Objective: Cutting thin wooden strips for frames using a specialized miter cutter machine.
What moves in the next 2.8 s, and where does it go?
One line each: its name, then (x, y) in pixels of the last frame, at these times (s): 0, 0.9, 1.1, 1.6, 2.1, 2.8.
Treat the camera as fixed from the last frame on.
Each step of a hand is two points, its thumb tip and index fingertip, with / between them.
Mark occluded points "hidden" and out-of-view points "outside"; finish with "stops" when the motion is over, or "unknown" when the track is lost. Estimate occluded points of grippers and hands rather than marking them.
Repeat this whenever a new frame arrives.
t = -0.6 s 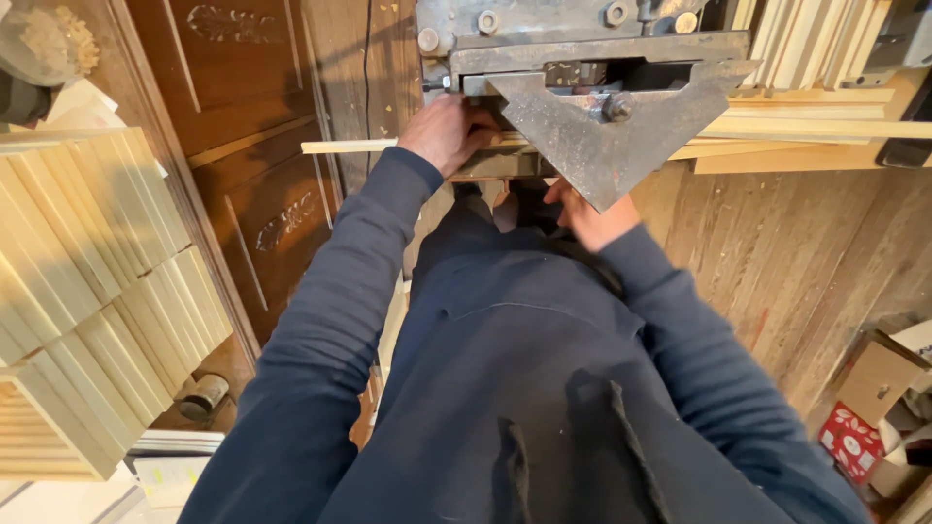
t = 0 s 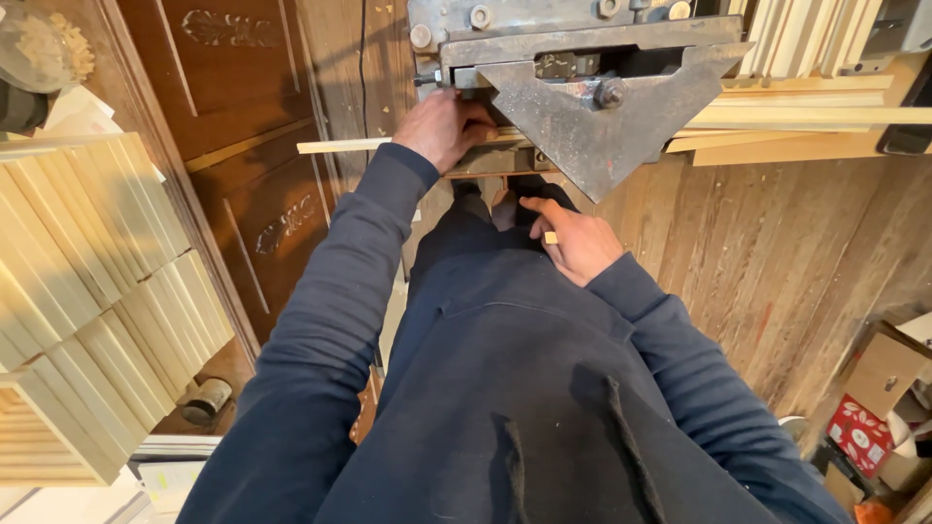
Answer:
short wooden piece: (550, 237) (494, 190) (493, 191) (483, 188) (483, 189) (471, 188)
left hand: (488, 130)/(485, 126) (482, 133)/(481, 116) (480, 133)/(484, 118) (476, 136)/(479, 124) (474, 139)/(478, 127) (452, 141)/(432, 133)
right hand: (548, 238)/(526, 200) (494, 196)/(500, 122) (492, 201)/(500, 124) (490, 197)/(496, 122) (489, 195)/(493, 129) (484, 187)/(486, 126)

